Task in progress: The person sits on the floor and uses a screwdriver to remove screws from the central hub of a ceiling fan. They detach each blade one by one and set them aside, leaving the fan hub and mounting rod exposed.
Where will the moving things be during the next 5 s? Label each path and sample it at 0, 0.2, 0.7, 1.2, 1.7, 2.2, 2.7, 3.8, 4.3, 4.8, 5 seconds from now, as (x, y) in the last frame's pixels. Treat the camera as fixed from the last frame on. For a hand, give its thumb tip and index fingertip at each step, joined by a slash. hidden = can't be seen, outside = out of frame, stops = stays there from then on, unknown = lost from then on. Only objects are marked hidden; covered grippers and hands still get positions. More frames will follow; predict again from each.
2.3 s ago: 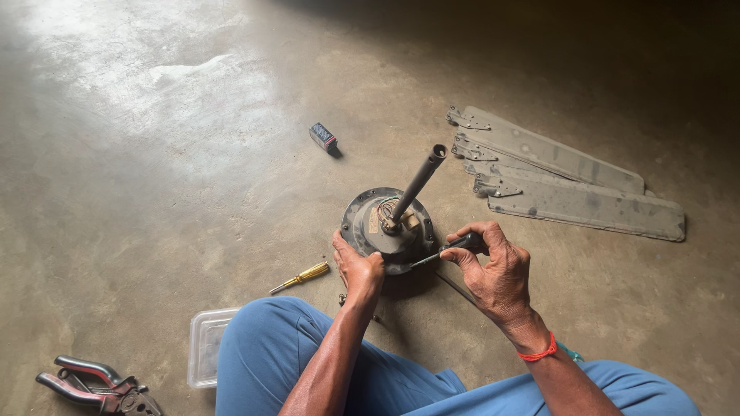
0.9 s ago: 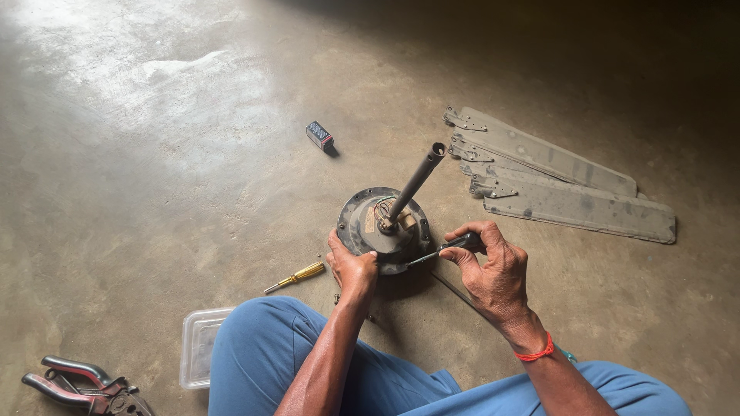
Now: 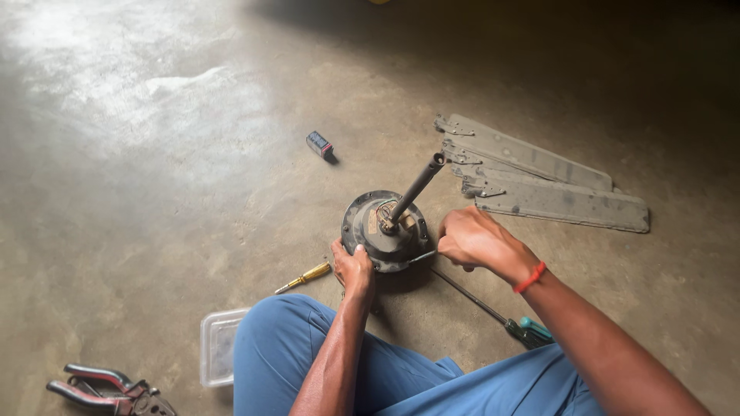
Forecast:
left hand: (359, 246)/(342, 237) (357, 246)/(342, 239) (357, 249)/(346, 248) (358, 249)/(349, 247) (358, 248)/(352, 246) (356, 249)/(353, 248) (357, 249)/(351, 249) (355, 197)/(355, 210) stops
right hand: (452, 243)/(450, 254) (448, 252)/(453, 261) (437, 257)/(445, 256) (443, 260)/(449, 261) (447, 258)/(455, 260) (448, 258)/(458, 257) (449, 258)/(457, 257) (450, 254)/(466, 258) (452, 245)/(461, 252) stops

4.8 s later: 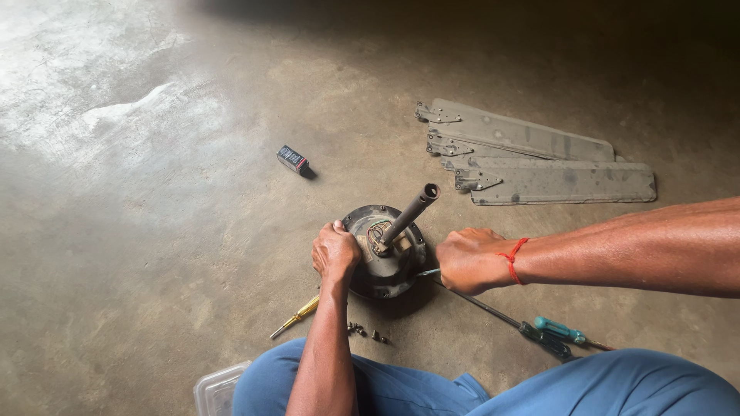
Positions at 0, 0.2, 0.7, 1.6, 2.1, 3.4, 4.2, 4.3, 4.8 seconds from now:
black-handled screwdriver: (437, 272) (437, 271) (439, 271) (457, 274) (454, 266) (459, 291) (459, 279) stops
left hand: (337, 221)/(341, 233) (337, 221)/(341, 232) (336, 222)/(339, 231) (333, 225)/(338, 235) (330, 250)/(331, 253) (328, 263)/(320, 248) (331, 266)/(324, 251) stops
right hand: (461, 275)/(468, 281) (459, 276)/(466, 281) (462, 277)/(468, 278) (460, 283)/(476, 279) (468, 275)/(458, 265) (472, 294)/(462, 288) (474, 282)/(461, 273) (475, 282)/(461, 274) (483, 286)/(459, 274)

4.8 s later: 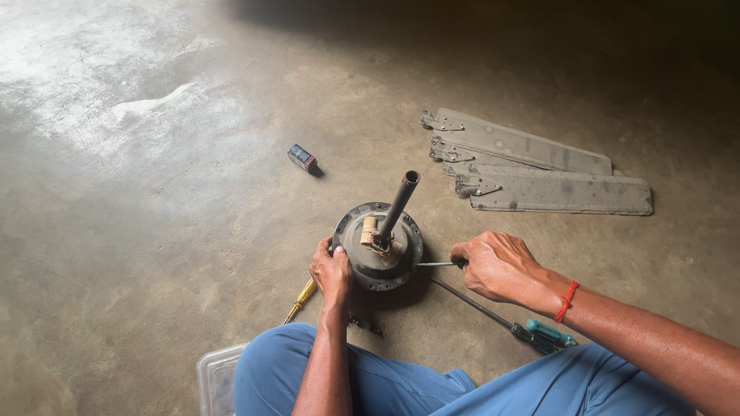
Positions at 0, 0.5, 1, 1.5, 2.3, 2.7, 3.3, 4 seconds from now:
black-handled screwdriver: (454, 263) (452, 263) (449, 262) (440, 262) (422, 265) hidden hidden (434, 270)
left hand: (338, 250)/(333, 239) (339, 250)/(334, 239) (340, 250)/(334, 239) (338, 247)/(335, 242) (335, 231)/(338, 246) (340, 228)/(342, 243) (335, 232)/(329, 240) (337, 235)/(339, 248)
right hand: (477, 268)/(455, 258) (475, 268)/(454, 257) (474, 267)/(454, 259) (456, 266)/(445, 256) (441, 267)/(444, 261) (423, 258)/(425, 251) (424, 257)/(425, 254) (450, 267)/(460, 269)

